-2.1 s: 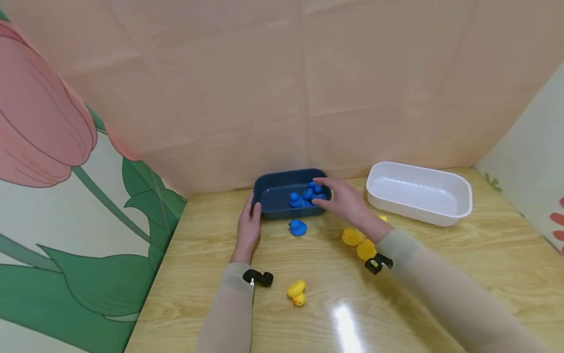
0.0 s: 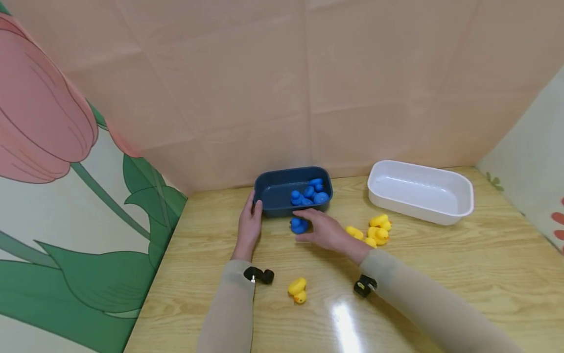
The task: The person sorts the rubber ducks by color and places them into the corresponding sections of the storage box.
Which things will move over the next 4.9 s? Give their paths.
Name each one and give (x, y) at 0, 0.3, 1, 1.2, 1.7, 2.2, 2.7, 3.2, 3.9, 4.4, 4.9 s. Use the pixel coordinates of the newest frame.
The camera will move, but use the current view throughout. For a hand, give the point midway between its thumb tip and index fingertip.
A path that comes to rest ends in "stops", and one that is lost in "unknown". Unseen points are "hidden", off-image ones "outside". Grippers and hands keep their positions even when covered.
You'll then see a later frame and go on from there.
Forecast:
blue rubber duck: (299, 226) (299, 226) (297, 228) (297, 229) (301, 210) (307, 193) (312, 190) (309, 196) stops
right hand: (305, 225) (306, 225) (306, 229) (306, 230) (309, 212) (316, 192) (323, 183) (331, 184) (348, 184) (373, 188) (397, 190)

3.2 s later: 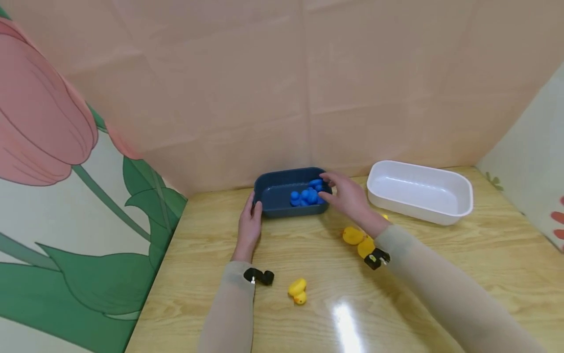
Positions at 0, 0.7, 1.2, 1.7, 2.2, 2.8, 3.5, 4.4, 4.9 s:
white plastic tray: (420, 192) (420, 192) (420, 192) (420, 192) (420, 192) (420, 192) (419, 193) (411, 192) (403, 192)
right hand: (331, 184) (348, 185) (373, 189) (396, 191) (430, 193) (463, 193) (473, 198) (466, 195) (457, 194)

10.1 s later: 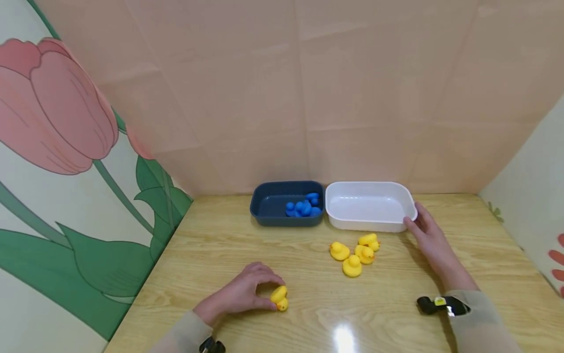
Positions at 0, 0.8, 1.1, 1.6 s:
yellow rubber duck: (279, 297) (297, 245) (307, 229) (323, 211)
left hand: (293, 297) (309, 246) (318, 228) (334, 211)

